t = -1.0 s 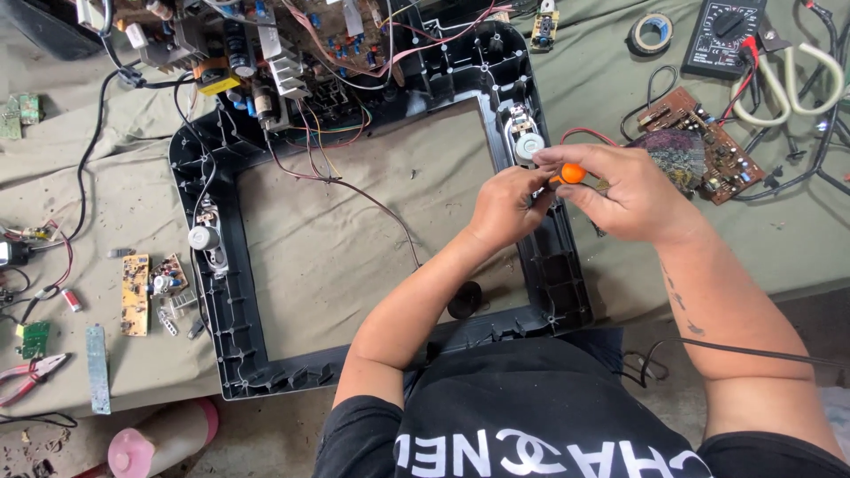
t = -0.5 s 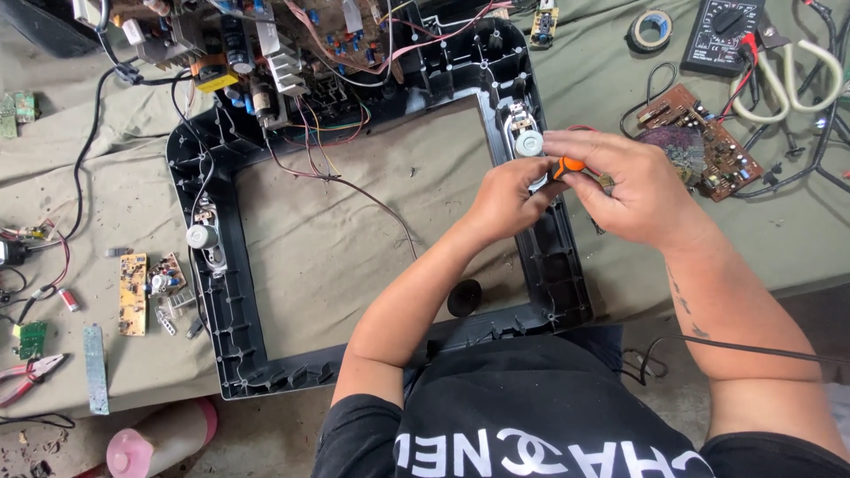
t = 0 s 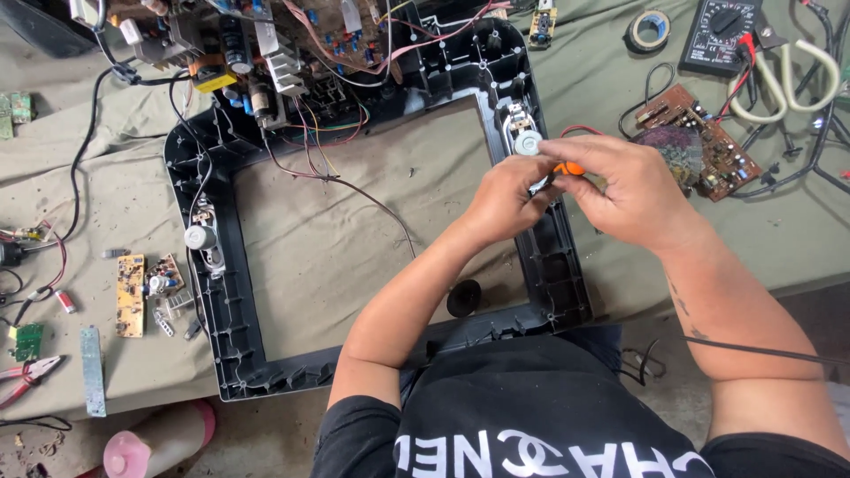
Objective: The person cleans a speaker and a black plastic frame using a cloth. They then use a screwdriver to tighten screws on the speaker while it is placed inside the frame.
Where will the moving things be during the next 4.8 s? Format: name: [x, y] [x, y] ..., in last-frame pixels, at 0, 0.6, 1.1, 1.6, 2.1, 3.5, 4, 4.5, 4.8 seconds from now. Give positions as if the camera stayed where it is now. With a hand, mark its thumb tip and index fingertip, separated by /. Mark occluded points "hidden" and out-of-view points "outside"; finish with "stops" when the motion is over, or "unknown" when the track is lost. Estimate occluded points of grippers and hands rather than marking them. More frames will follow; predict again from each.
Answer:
orange-handled screwdriver: [563, 171] [565, 141] [590, 160] [547, 155] [575, 139] [555, 150] [570, 166] [574, 171] [576, 171]
left hand: [558, 185]/[559, 172] [555, 178]/[547, 177] [538, 202]/[536, 188] [537, 196]/[538, 182] [538, 197]/[540, 190] [552, 177]/[551, 141] [568, 182]/[545, 187] [538, 218]/[534, 187] [535, 201]/[535, 191]
right hand: [558, 172]/[545, 150] [539, 143]/[525, 149] [588, 142]/[570, 145] [509, 162]/[508, 166] [560, 123]/[541, 144] [537, 158]/[549, 130] [561, 138]/[535, 141] [571, 139]/[547, 146] [606, 147]/[583, 152]

